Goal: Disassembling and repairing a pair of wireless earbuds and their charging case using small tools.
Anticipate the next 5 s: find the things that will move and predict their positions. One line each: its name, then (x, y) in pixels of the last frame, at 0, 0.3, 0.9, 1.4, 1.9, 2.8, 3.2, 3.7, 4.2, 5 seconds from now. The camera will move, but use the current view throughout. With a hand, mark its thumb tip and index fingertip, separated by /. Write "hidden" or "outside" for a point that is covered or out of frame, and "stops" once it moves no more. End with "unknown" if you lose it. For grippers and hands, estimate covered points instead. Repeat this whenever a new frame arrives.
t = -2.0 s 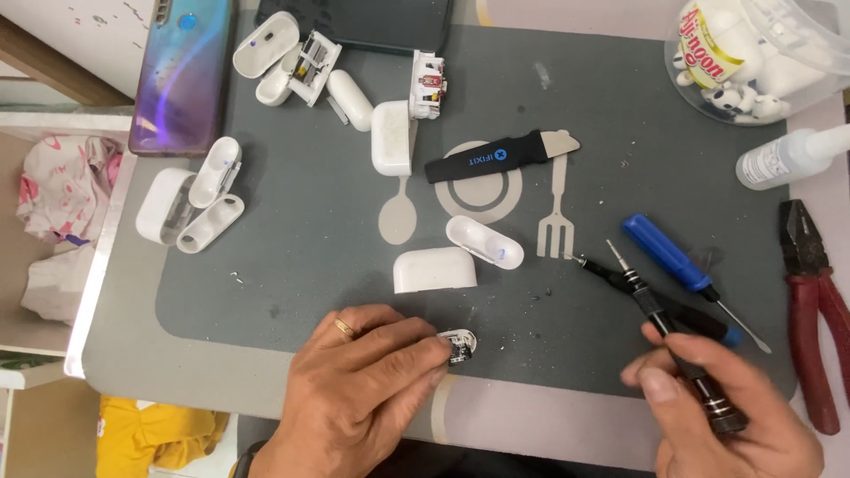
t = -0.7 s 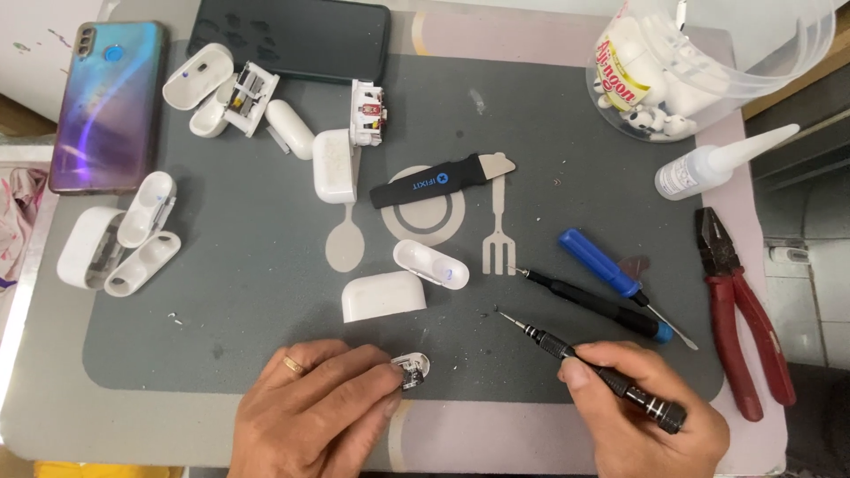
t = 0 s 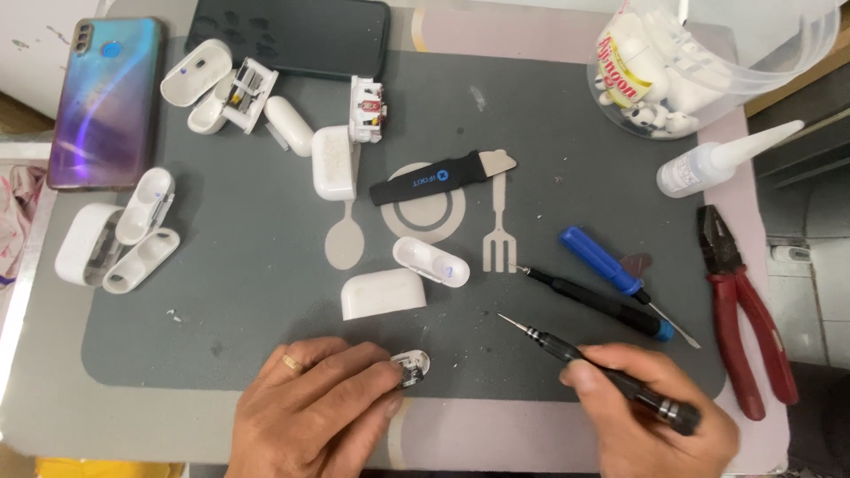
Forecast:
black precision screwdriver with silver rings: (608, 376) (590, 399) (550, 387) (540, 383) (535, 380) (530, 385) (525, 412) (525, 411) (471, 421) (652, 416)
earbud case inner assembly with circuit board: (402, 369) (399, 371) (395, 374) (397, 375) (403, 386) (405, 388) (404, 390) (402, 389) (406, 385) hidden
left hand: (405, 389)/(399, 366) (394, 392)/(396, 370) (395, 391)/(392, 371) (395, 389)/(393, 372) (395, 398)/(394, 379) (395, 401)/(396, 383) (395, 403)/(396, 384) (387, 401)/(394, 387) (395, 404)/(396, 383) (380, 393)/(365, 421)
right hand: (585, 363)/(592, 355) (569, 389)/(565, 374) (534, 375)/(537, 365) (527, 368)/(524, 362) (520, 364)/(514, 368) (514, 373)/(511, 379) (497, 404)/(501, 406) (497, 398)/(503, 403) (439, 414)/(465, 446) (450, 412)/(373, 439)

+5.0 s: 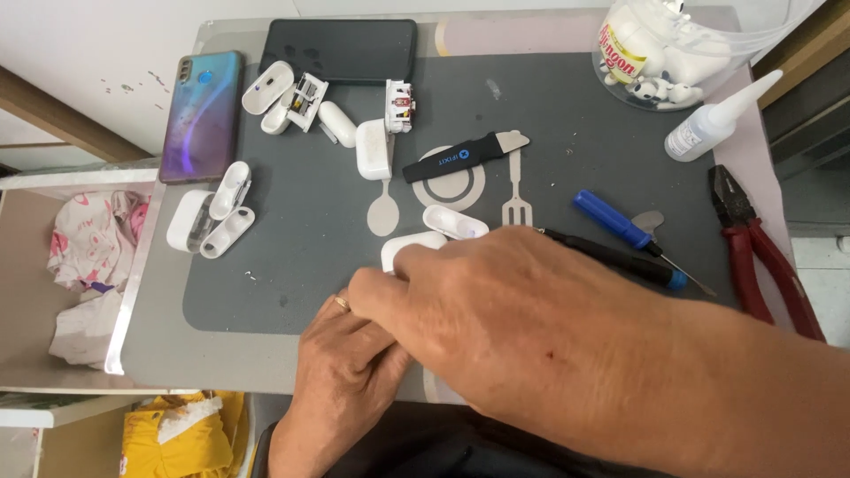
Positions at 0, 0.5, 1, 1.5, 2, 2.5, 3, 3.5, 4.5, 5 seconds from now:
black precision screwdriver with silver rings: (630, 295) (590, 336) hidden hidden hidden hidden hidden hidden hidden hidden
left hand: (415, 322)/(404, 346) (418, 322)/(406, 348) (417, 329)/(410, 334) (409, 323)/(406, 328) (405, 320)/(406, 336) (413, 327)/(404, 341) (413, 321)/(400, 347) (397, 327)/(399, 346) (433, 317)/(431, 295) (429, 334)/(432, 301)
right hand: (468, 309)/(408, 327) (461, 300)/(402, 323) (486, 328)/(421, 333) (470, 336)/(404, 331) (486, 354)/(390, 329) (472, 334)/(406, 316) (509, 326)/(507, 386) (462, 309)/(466, 362) (625, 293)/(612, 251) (534, 324)/(517, 293)

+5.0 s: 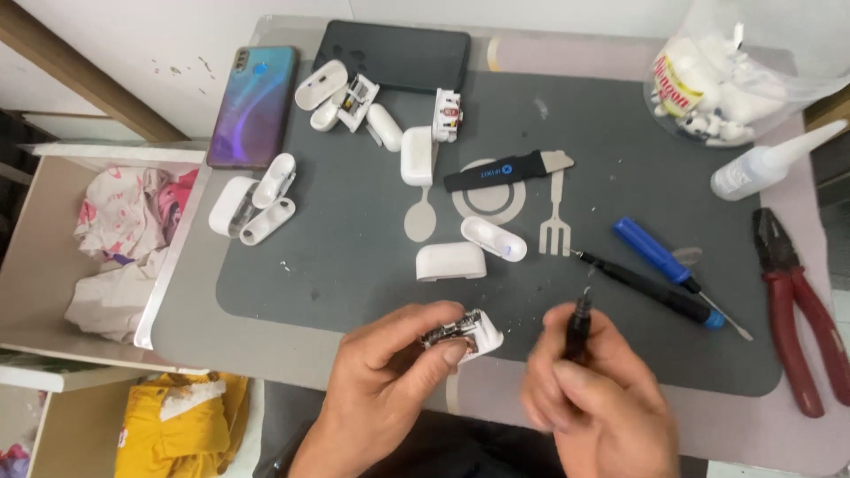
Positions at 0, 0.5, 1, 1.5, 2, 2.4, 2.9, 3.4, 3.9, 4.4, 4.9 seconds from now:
left hand: (459, 352)/(464, 320) (441, 351)/(458, 312) (454, 353)/(454, 304) (456, 348)/(458, 308) (457, 353)/(466, 309) (459, 351)/(466, 307) (467, 356)/(468, 310) (462, 354)/(471, 310) (464, 356)/(463, 303) (464, 352)/(470, 333) (466, 346)/(471, 324)
right hand: (561, 354)/(546, 321) (499, 342)/(490, 313) (496, 339)/(488, 316) (492, 341)/(487, 315) (497, 339)/(493, 316) (497, 342)/(495, 304) (493, 347)/(492, 317) (494, 348)/(493, 318) (496, 345)/(495, 315) (495, 357)/(496, 321) (583, 357)/(572, 309)

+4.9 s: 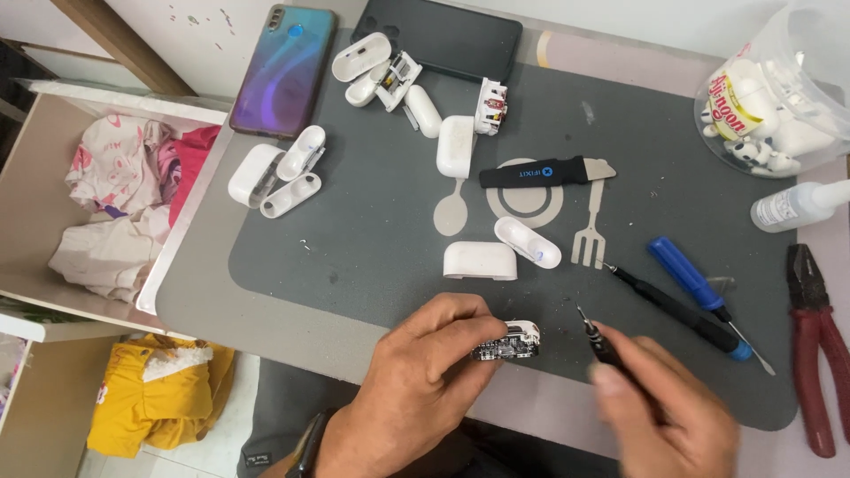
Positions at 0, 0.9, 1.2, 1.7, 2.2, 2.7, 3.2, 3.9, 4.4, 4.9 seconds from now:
left hand: (494, 351)/(504, 330) (508, 342)/(505, 321) (508, 342)/(505, 321) (508, 339)/(501, 315) (507, 339)/(501, 318) (510, 342)/(502, 319) (507, 343)/(501, 322) (506, 342)/(503, 322) (508, 345)/(503, 324) (504, 347)/(495, 315)
right hand: (615, 376)/(607, 324) (620, 366)/(625, 343) (613, 364)/(616, 344) (601, 403)/(599, 374) (575, 401)/(571, 373) (573, 406)/(567, 376) (564, 405)/(562, 376) (559, 401)/(558, 375) (557, 401)/(559, 374) (550, 401)/(558, 376)

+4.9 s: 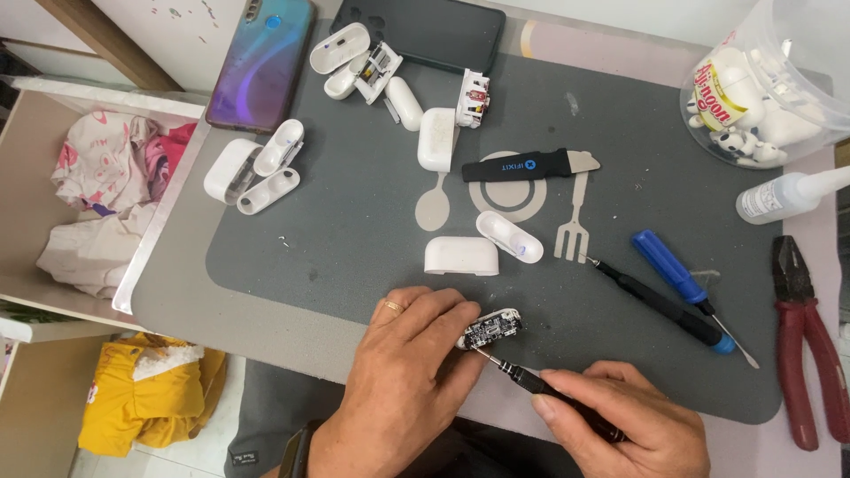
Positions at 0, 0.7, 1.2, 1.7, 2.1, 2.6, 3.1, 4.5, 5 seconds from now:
left hand: (486, 339)/(476, 307) (480, 357)/(469, 332) (483, 349)/(475, 334) (480, 353)/(481, 338) (477, 350)/(480, 340) (484, 352)/(480, 344) (486, 353)/(485, 350) (483, 351)/(468, 321) (478, 345)/(470, 323)
right hand: (533, 393)/(541, 368) (537, 396)/(544, 370) (540, 398)/(549, 368) (537, 398)/(548, 370) (560, 404)/(562, 380) (577, 412)/(582, 402) (583, 406)/(576, 401) (555, 393)/(609, 284) (535, 358)/(566, 280)

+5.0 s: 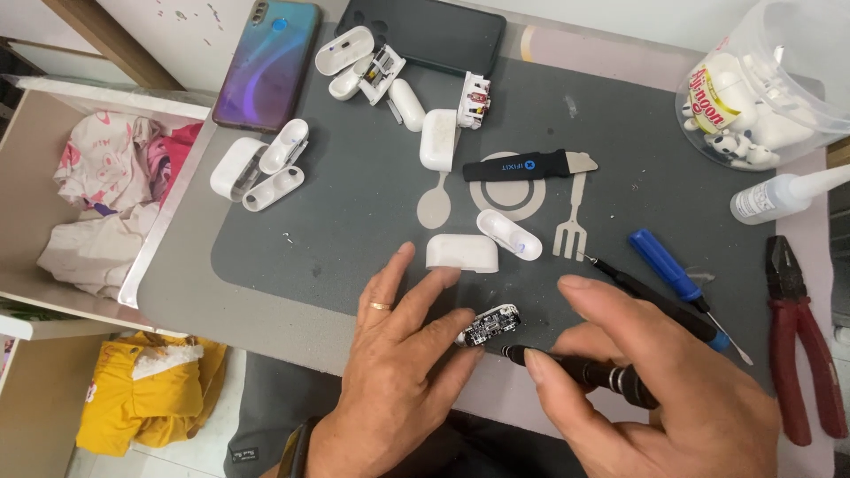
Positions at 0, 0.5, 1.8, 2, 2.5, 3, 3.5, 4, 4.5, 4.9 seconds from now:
earbud case inner assembly with circuit board: (489, 325) (487, 324) (474, 337) hidden hidden hidden hidden hidden hidden hidden
left hand: (479, 338)/(471, 315) (480, 334)/(469, 314) (472, 336)/(470, 312) (468, 334)/(471, 328) (454, 333)/(432, 368) (463, 337)/(459, 345) (447, 334)/(453, 354) (458, 331)/(453, 352) (462, 334)/(471, 313) (468, 334)/(465, 330)
right hand: (535, 347)/(566, 270) (520, 331)/(538, 271) (463, 343)/(485, 345) (483, 354)/(445, 336) (474, 331)/(465, 365) (493, 342)/(506, 376) (494, 339)/(497, 365) (485, 354)/(439, 357) (458, 338)/(537, 356) (469, 334)/(532, 353)

